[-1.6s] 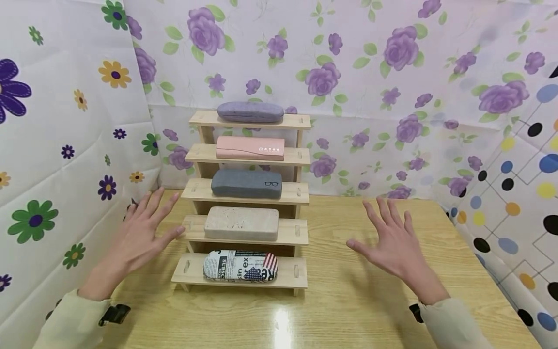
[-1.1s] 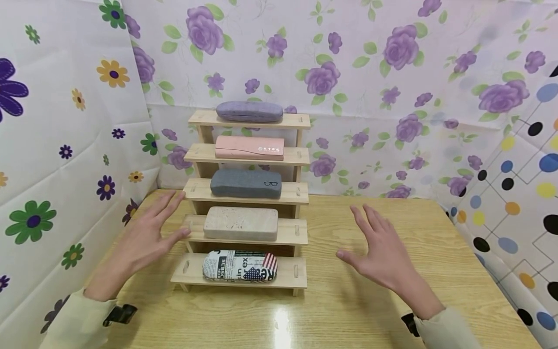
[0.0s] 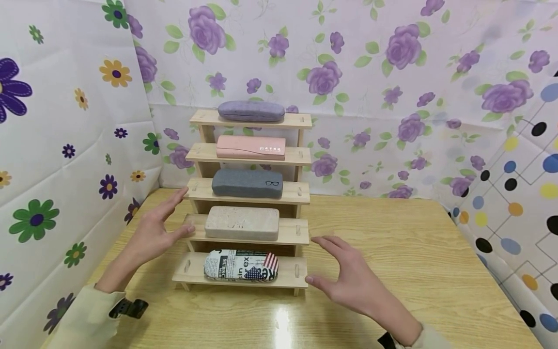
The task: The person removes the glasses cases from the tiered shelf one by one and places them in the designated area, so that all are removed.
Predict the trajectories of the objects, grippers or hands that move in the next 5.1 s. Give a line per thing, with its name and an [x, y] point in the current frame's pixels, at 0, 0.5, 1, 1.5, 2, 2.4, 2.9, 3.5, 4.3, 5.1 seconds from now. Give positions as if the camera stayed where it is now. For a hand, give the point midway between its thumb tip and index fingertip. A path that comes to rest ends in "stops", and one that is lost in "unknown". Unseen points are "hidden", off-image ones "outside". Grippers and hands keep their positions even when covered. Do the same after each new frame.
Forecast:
right hand: [304, 256] [282, 267] [272, 269] [268, 266] [264, 264] stops

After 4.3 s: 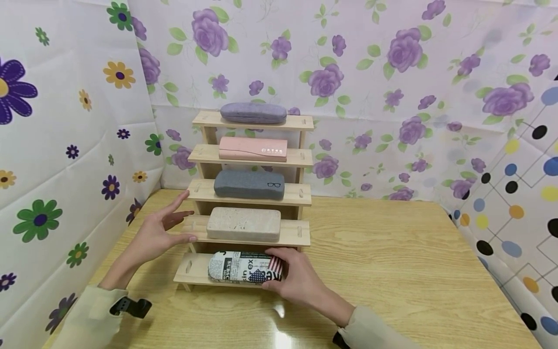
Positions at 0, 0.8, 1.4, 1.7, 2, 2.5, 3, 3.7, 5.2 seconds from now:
newspaper-print glasses case: [246, 268] [248, 268] [249, 269] [250, 269] [250, 270] [255, 267] [266, 263] [294, 247] [359, 232]
right hand: [261, 265] [261, 266] [262, 268] [263, 268] [264, 268] [269, 264] [280, 261] [308, 245] [372, 231]

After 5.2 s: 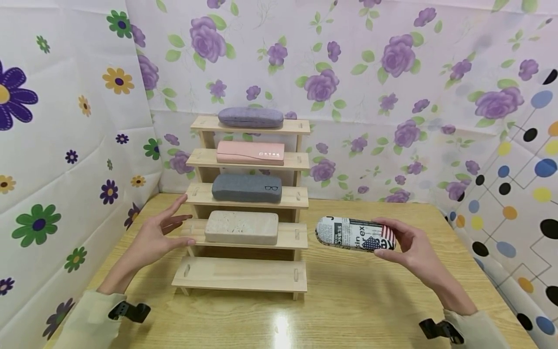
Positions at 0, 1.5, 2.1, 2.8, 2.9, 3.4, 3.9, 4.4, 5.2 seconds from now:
newspaper-print glasses case: [356, 234] [355, 224] [352, 219] [349, 217] stops
right hand: [368, 233] [362, 222] [359, 216] stops

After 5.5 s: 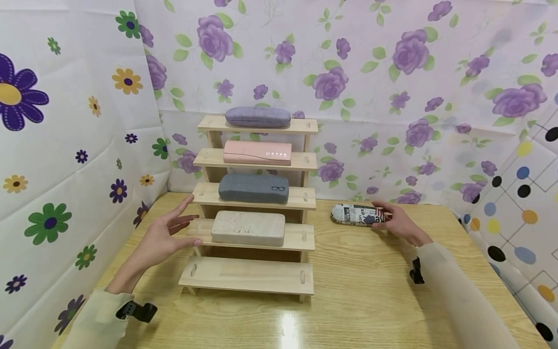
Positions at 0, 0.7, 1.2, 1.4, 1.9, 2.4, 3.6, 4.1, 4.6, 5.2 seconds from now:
right hand: [367, 212] [368, 221] [354, 230] [347, 232] [340, 237] [334, 240] [290, 234] [275, 228] stops

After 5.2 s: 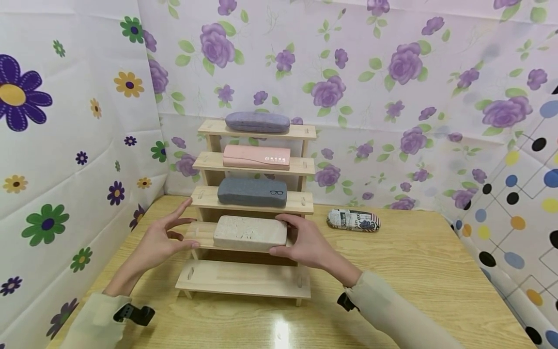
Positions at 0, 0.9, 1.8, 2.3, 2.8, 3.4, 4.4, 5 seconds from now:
beige rectangular glasses case: [250, 234] [254, 235] [256, 235] [260, 236] [263, 236] [268, 238] [293, 239] [321, 238]
right hand: [270, 232] [268, 232] [272, 235] [275, 235] [278, 235] [284, 234] [307, 235] [335, 235]

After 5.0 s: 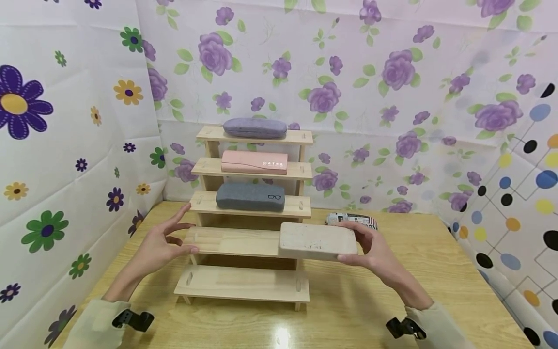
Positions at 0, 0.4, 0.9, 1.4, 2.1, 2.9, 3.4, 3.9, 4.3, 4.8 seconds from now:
beige rectangular glasses case: [318, 241] [339, 243] [357, 243] [363, 244] [361, 243] stops
right hand: [332, 238] [351, 239] [369, 239] [373, 240] [369, 238] stops

